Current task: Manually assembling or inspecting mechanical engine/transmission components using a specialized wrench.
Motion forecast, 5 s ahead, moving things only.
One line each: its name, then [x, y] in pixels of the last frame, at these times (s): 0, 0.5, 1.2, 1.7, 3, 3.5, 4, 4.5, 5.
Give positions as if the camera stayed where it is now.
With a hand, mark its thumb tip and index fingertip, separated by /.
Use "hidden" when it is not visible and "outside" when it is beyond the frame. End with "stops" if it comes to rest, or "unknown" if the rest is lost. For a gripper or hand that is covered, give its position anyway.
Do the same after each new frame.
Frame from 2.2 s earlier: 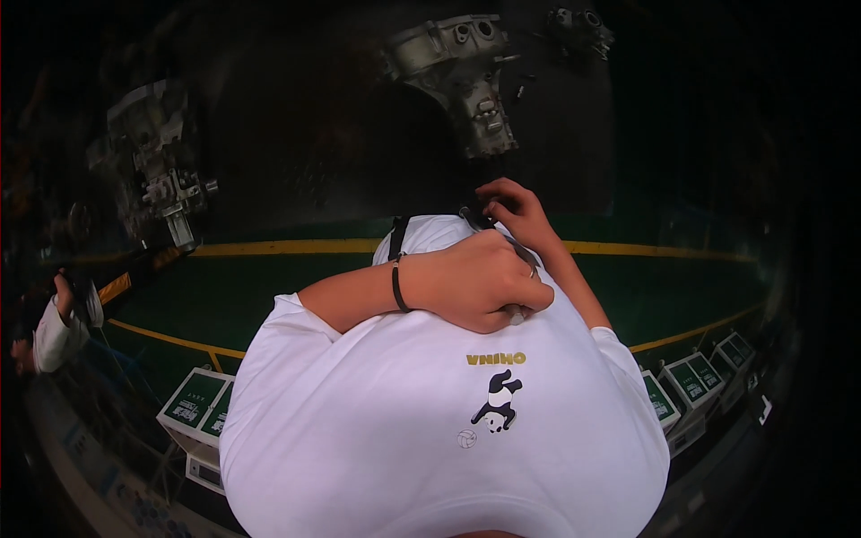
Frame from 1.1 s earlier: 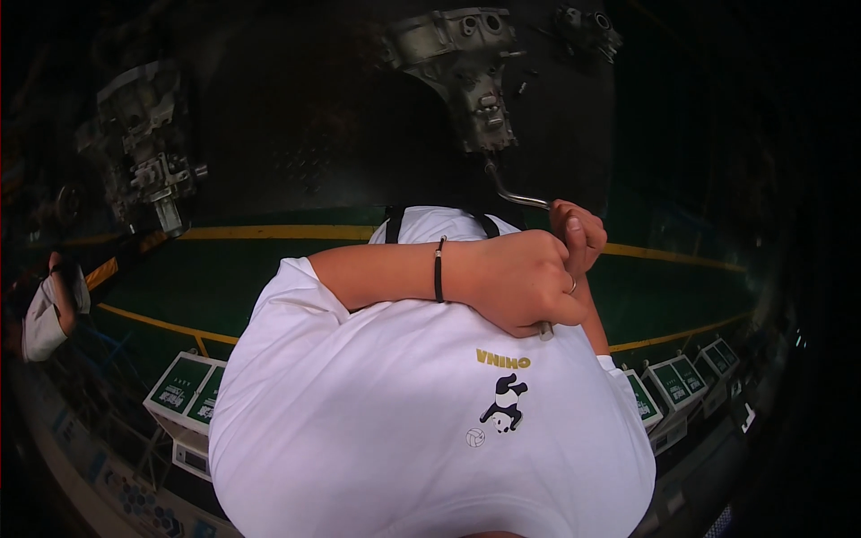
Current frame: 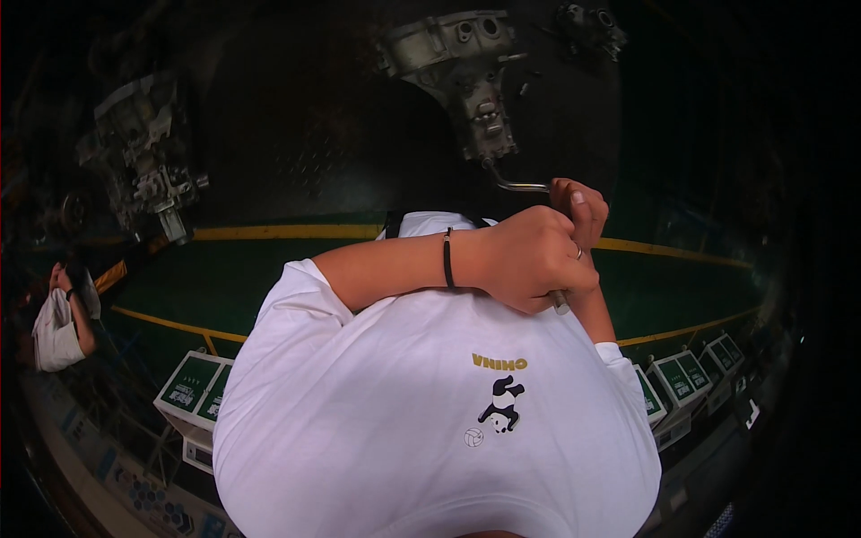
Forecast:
steel crank-style speed wrench: [546, 188] [590, 125] [532, 145] [585, 164] [518, 130] [488, 192] [514, 146] [520, 190] [497, 130]
left hand: [550, 292]/[553, 286] [604, 144]/[613, 156] [523, 143]/[540, 140] [640, 178]/[625, 184] [520, 144]/[524, 160] [508, 100]/[526, 134] [550, 175]/[550, 184] [591, 118]/[579, 149] [596, 193]/[571, 206]
right hand: [574, 191]/[574, 213] [579, 103]/[563, 101] [551, 105]/[528, 125] [565, 122]/[543, 127] [483, 97]/[486, 115] [441, 204]/[461, 206] [467, 91]/[481, 112] [479, 212]/[464, 195] [438, 128]/[448, 105]

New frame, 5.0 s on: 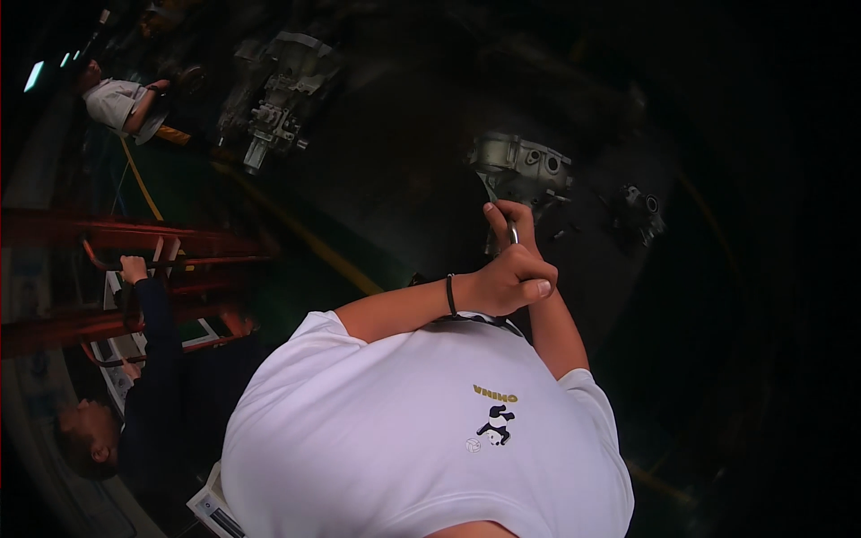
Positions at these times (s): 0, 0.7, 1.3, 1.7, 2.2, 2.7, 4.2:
steel crank-style speed wrench: [514, 235] [509, 246] [522, 227] [478, 260] [529, 247] [496, 278] [500, 301]
left hand: [545, 290]/[531, 298] [549, 189]/[545, 227] [514, 217]/[515, 248] [536, 185]/[525, 240] [534, 269]/[516, 300] [536, 209]/[524, 258] [554, 321]/[528, 334]
right hand: [483, 217]/[498, 207] [452, 259]/[452, 250] [522, 212]/[529, 233] [449, 268]/[448, 259] [522, 210]/[521, 238] [470, 275]/[473, 286] [448, 262]/[453, 261]

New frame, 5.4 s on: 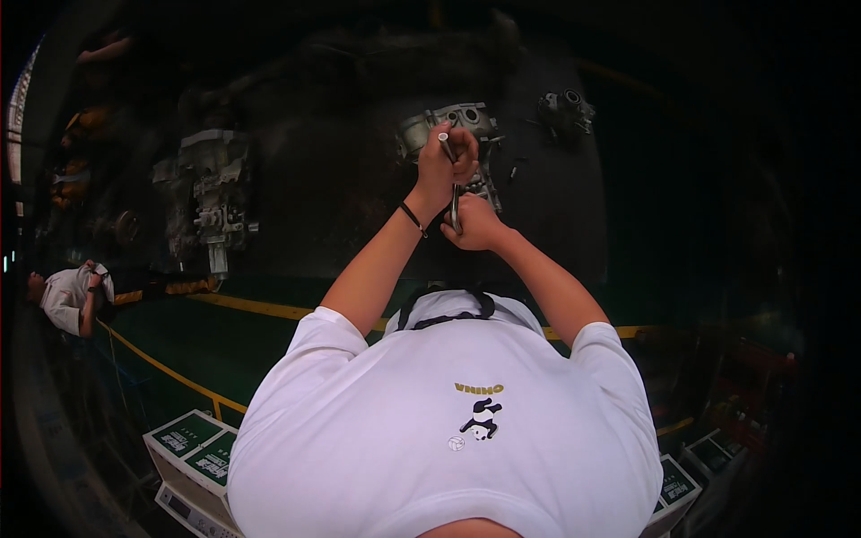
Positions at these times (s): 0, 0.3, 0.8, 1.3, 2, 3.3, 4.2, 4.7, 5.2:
steel crank-style speed wrench: [455, 204] [488, 234] [489, 181] [455, 196] [472, 190] [468, 224] [495, 191] [464, 222] [500, 179]
left hand: [448, 121]/[471, 157] [528, 206]/[517, 245] [449, 142]/[472, 175] [428, 117]/[451, 147] [483, 176]/[500, 212] [543, 221]/[533, 228] [515, 196]/[514, 206] [489, 147]/[496, 168] [504, 196]/[500, 211]
right hand: [446, 227]/[462, 228] [443, 218]/[456, 220] [483, 179]/[473, 187] [450, 214]/[458, 220] [458, 199]/[456, 196] [461, 232]/[462, 225] [497, 176]/[487, 180] [450, 232]/[446, 224] [486, 158]/[482, 170]

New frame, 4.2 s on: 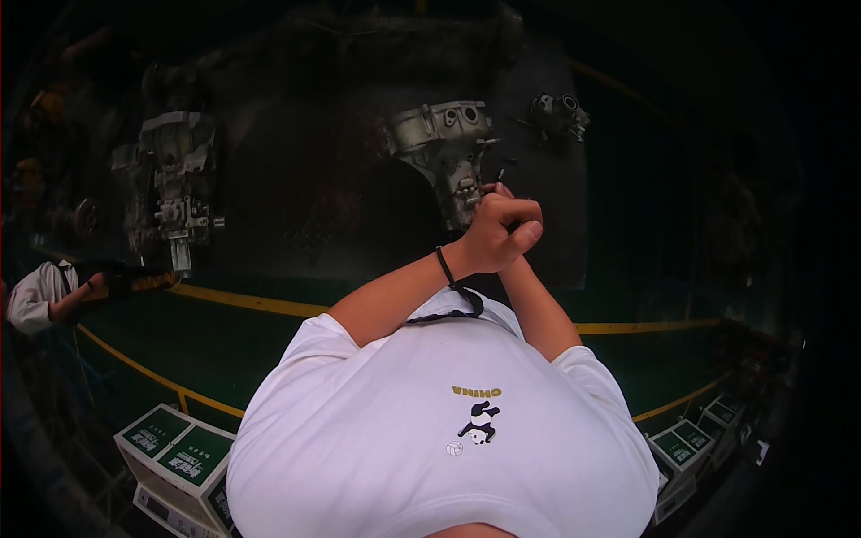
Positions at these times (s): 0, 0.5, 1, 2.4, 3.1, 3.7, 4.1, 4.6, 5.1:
steel crank-style speed wrench: [500, 208] [466, 243] [510, 198] [481, 234] [535, 232] [507, 264] [523, 265] [513, 247] [502, 253]
left hand: [536, 230]/[528, 236] [514, 171]/[515, 193] [525, 230]/[514, 242] [504, 177]/[486, 203] [561, 272]/[545, 273] [569, 248]/[543, 254] [568, 268]/[547, 274] [566, 249]/[540, 253] [576, 221]/[560, 225]
right hand: [497, 186]/[485, 189] [443, 246]/[440, 236] [490, 168]/[483, 179] [458, 247]/[458, 240] [510, 200]/[501, 197] [450, 261]/[444, 243] [446, 260]/[445, 250] [441, 254]/[444, 242] [505, 237]/[483, 243]

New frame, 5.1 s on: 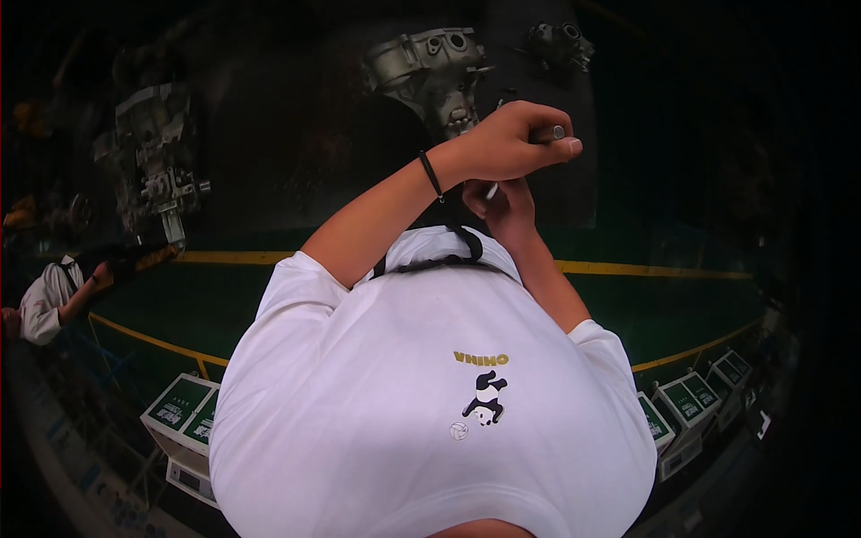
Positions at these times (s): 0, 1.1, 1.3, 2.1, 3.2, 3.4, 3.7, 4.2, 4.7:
steel crank-style speed wrench: [495, 188] [504, 161] [513, 160] [559, 192] [557, 173] [567, 143] [566, 94] [538, 82] [572, 121]
left hand: [579, 152]/[562, 157] [576, 235]/[547, 233] [566, 242]/[541, 236] [555, 276]/[534, 266] [584, 243]/[557, 239] [605, 197]/[579, 199] [617, 96]/[597, 114] [571, 66]/[551, 92] [622, 170]/[599, 170]
right hand: [498, 170]/[473, 178] [469, 125]/[453, 125] [482, 122]/[469, 119] [562, 130]/[554, 117] [537, 126]/[528, 119] [541, 106]/[532, 103] [543, 67]/[532, 66] [541, 69]/[524, 74] [542, 87]/[533, 97]

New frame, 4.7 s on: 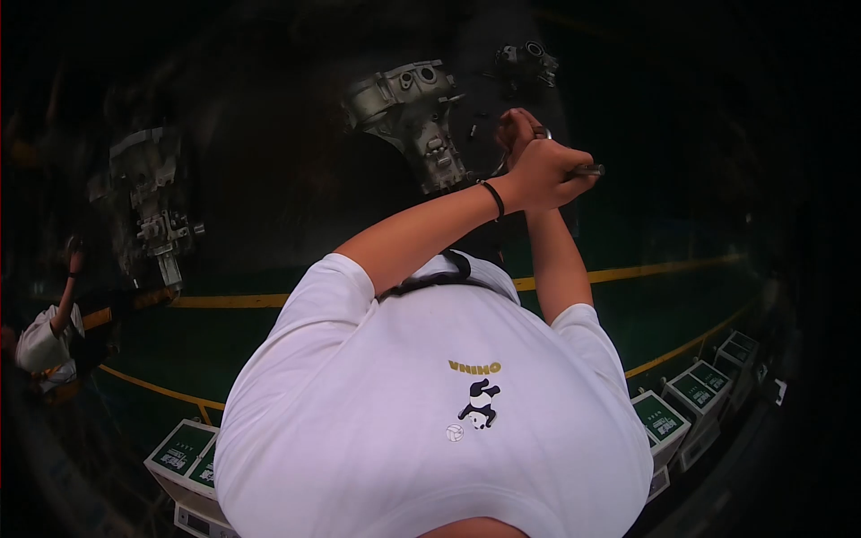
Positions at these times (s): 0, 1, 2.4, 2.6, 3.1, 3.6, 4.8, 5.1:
steel crank-style speed wrench: [543, 137] [522, 196] [524, 159] [532, 167] [482, 166] [505, 139] [509, 154] [517, 173]
left hand: [594, 175]/[573, 180] [564, 148]/[550, 166] [558, 155]/[546, 174] [545, 136]/[537, 159] [552, 130]/[535, 152] [540, 149]/[526, 174] [512, 149]/[519, 134] [506, 142]/[525, 125]
right hand: [513, 110]/[506, 121] [490, 205]/[488, 201] [504, 134]/[504, 151] [509, 157]/[508, 169] [422, 186]/[431, 189] [473, 123]/[472, 137] [479, 141]/[471, 148] [488, 174]/[477, 161]

